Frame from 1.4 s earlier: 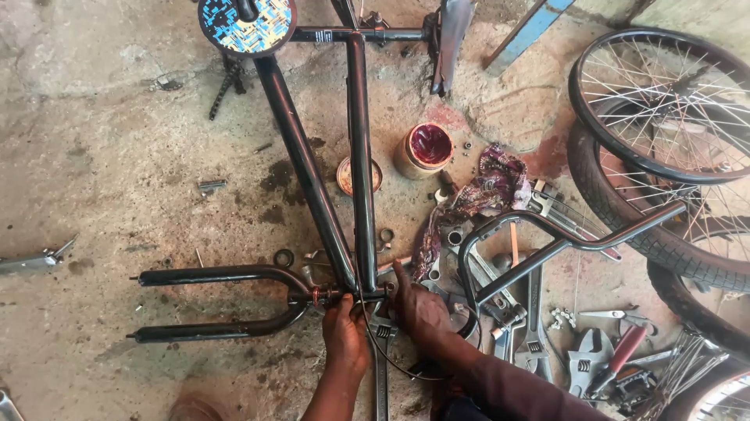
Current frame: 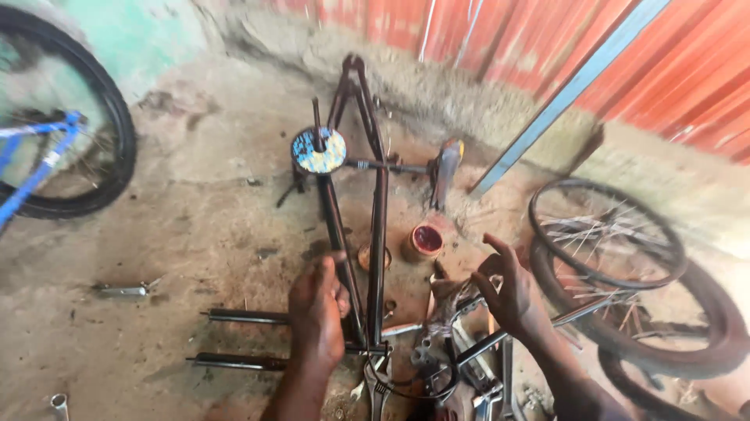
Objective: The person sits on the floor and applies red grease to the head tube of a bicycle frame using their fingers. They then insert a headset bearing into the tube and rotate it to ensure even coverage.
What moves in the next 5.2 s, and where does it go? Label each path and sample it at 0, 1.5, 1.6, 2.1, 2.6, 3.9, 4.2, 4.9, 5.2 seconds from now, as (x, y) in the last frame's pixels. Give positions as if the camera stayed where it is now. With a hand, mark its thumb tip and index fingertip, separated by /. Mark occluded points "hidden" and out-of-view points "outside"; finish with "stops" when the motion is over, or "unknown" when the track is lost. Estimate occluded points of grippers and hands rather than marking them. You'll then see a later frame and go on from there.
stained patterned rag: (449, 298) (315, 301) (313, 297) (315, 284) (295, 285) (288, 301) (288, 316) (284, 297) (289, 292)
headset bearing ring: hidden (222, 262) (218, 276) (269, 244) (258, 254) (273, 266) (244, 235) (253, 241) (268, 258)
left hand: (329, 261)/(341, 259) (215, 263)/(217, 254) (219, 268)/(209, 247) (267, 242)/(274, 228) (253, 253)/(252, 245) (272, 269)/(272, 255) (241, 235)/(238, 234) (255, 246)/(253, 223) (269, 257)/(266, 229)
right hand: (476, 279)/(487, 238) (322, 238)/(323, 221) (316, 239)/(318, 205) (307, 251)/(314, 185) (277, 268)/(271, 207) (279, 252)/(277, 179) (260, 266)/(268, 203) (264, 263)/(275, 211) (285, 254)/(279, 201)

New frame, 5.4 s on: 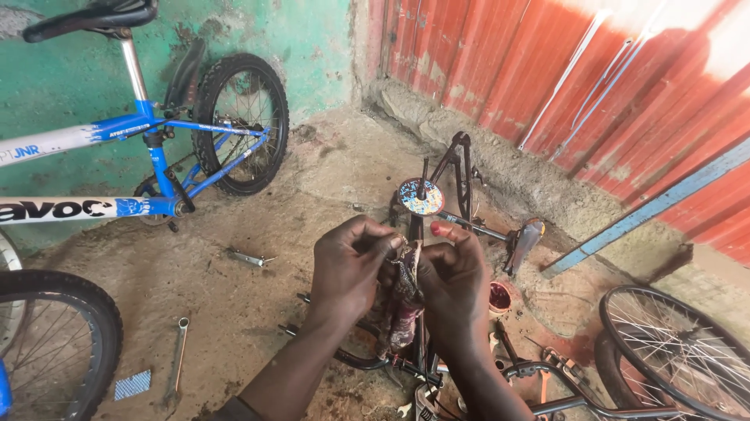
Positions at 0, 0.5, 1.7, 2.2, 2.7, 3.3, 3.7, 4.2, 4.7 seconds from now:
stained patterned rag: (404, 295) (400, 295) (406, 298) (403, 292) (408, 297) (409, 294) (410, 288) (414, 292) (426, 306)
headset bearing ring: (400, 248) (408, 249) (410, 243) (405, 244) (412, 245) (409, 248) (406, 247) (414, 255) (398, 255)
left hand: (398, 246)/(389, 239) (409, 248)/(405, 242) (408, 239)/(405, 241) (399, 244)/(400, 236) (410, 247)/(413, 240) (403, 247)/(407, 243) (399, 241)/(403, 231) (413, 262)/(415, 244) (404, 250)/(415, 241)
right hand: (413, 260)/(433, 224) (417, 255)/(432, 229) (418, 253)/(434, 228) (416, 256)/(432, 231) (427, 248)/(445, 227) (415, 255)/(442, 229) (439, 245)/(448, 223) (430, 249)/(458, 215) (456, 252)/(468, 227)

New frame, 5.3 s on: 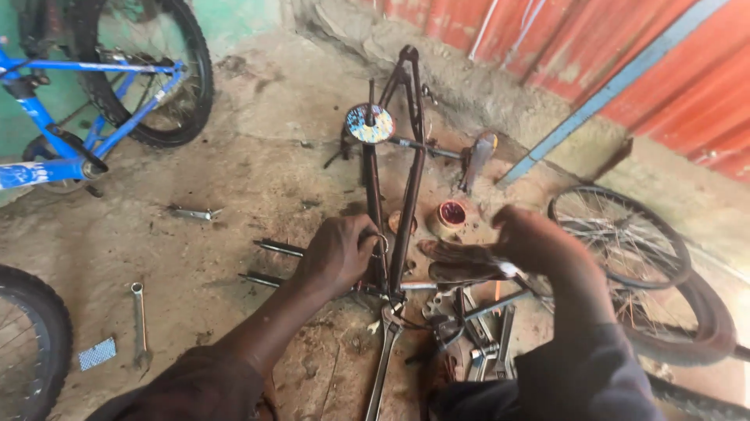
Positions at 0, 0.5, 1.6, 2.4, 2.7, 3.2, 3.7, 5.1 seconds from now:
black bicycle fork: (284, 267) (284, 267) (317, 257) (313, 269) (312, 269) (313, 269) stops
stained patterned rag: (463, 262) (492, 324) stops
headset bearing ring: (380, 244) (399, 238) hidden (429, 240) (425, 236) (433, 252) hidden hidden
left hand: (372, 239)/(373, 236) (389, 231)/(390, 231) (335, 272)/(333, 281) (338, 284)/(336, 290) (341, 281)/(340, 287) (348, 272)/(343, 289) (347, 284)/(344, 291) (349, 286)/(354, 283)
right hand: (494, 252)/(493, 228) (450, 217)/(449, 190) (443, 227)/(448, 215) (432, 240)/(426, 236) (428, 234)/(419, 228) (423, 249)/(422, 245) (431, 248)/(436, 236) (407, 233)/(424, 230)

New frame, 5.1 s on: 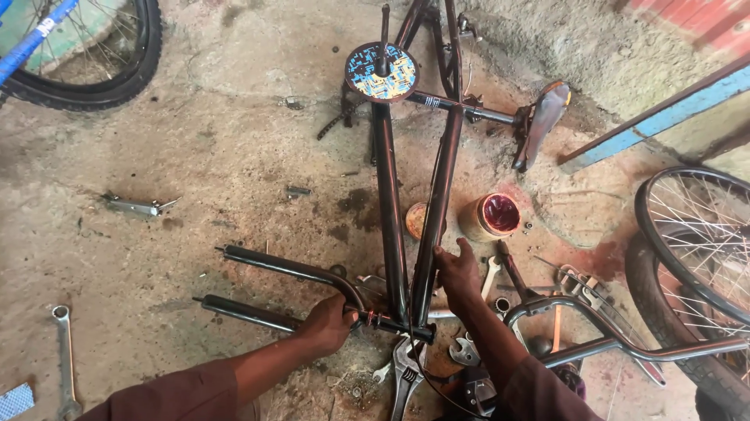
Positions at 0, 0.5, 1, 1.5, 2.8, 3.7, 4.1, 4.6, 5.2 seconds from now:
black bicycle frame with saddle: (416, 158) (416, 154) (418, 152) (432, 155) (419, 158) stops
stained patterned rag: (567, 377) (567, 377) (567, 377) (567, 377) (567, 377) (567, 377) (567, 377) (567, 377) (542, 389)
headset bearing ring: hidden hidden hidden hidden (270, 349) outside outside (309, 393) (527, 336)
left hand: (353, 317)/(360, 313) (360, 316)/(365, 316) (370, 327)/(372, 317) (370, 329)/(362, 317) (278, 322)/(289, 324) outside outside (529, 393)/(519, 408) (510, 337)/(498, 348)
right hand: (436, 249)/(459, 239) (437, 248)/(459, 240) (443, 250)/(460, 240) (443, 309)/(452, 276) (482, 300)/(483, 277) (427, 361)/(403, 340) (192, 417)/(190, 396) (624, 405)/(594, 377) (550, 406)/(576, 382)

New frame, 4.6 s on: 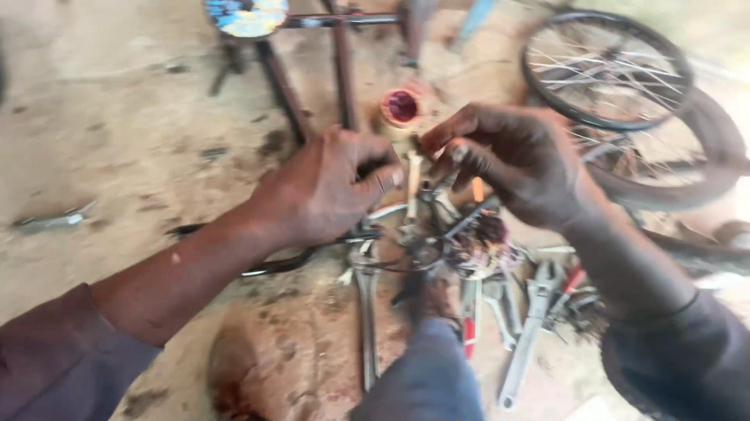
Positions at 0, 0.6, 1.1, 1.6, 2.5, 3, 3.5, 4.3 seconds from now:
black bicycle frame with saddle: (319, 70) (319, 70) (319, 70) (319, 70) (265, 34) outside (158, 2) outside
black bicycle fork: (270, 257) (270, 257) (270, 257) (230, 245) (243, 235) (263, 196) (140, 223) (120, 241)
stained patterned rag: (478, 243) (464, 209) (518, 249) hidden hidden hidden hidden hidden
headset bearing ring: (243, 279) (406, 154) hidden hidden hidden hidden hidden hidden
left hand: (389, 176)/(390, 194) (389, 159)/(388, 175) (266, 205)/(267, 216) (261, 246)/(254, 257) (301, 256)/(287, 252) (300, 212)/(295, 207) (214, 203)/(237, 215) (169, 263)/(180, 255)
right hand: (447, 143)/(432, 140) (467, 219)/(482, 193) (535, 263)/(548, 245) (338, 152)/(350, 120) (319, 114)/(346, 90) (141, 34)/outside (92, 28)/outside (96, 21)/outside

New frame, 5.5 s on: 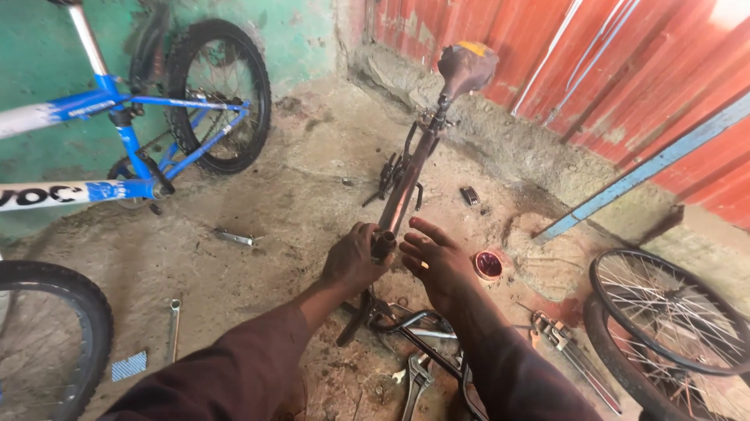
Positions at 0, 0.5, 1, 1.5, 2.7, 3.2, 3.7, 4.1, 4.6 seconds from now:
black bicycle frame with saddle: (407, 181) (408, 180) (413, 179) (410, 173) (374, 172) (386, 168) stops
black bicycle fork: (357, 313) (357, 313) (340, 290) (337, 294) (324, 291) (336, 282) (352, 291) (348, 277) (345, 274)
left hand: (388, 254)/(376, 231) (378, 249)/(369, 228) (360, 289)/(333, 255) (350, 296)/(335, 295) (332, 302)/(325, 302) (343, 283)/(330, 262) (323, 228)/(330, 225) (362, 239)/(339, 241) (364, 236)/(346, 242)
right hand: (415, 239)/(413, 219) (402, 231)/(405, 220) (378, 237)/(414, 205) (376, 229)/(413, 188) (326, 232)/(353, 188) (329, 231)/(352, 188) (331, 234)/(356, 190) (354, 239)/(359, 205) (353, 235)/(348, 214)

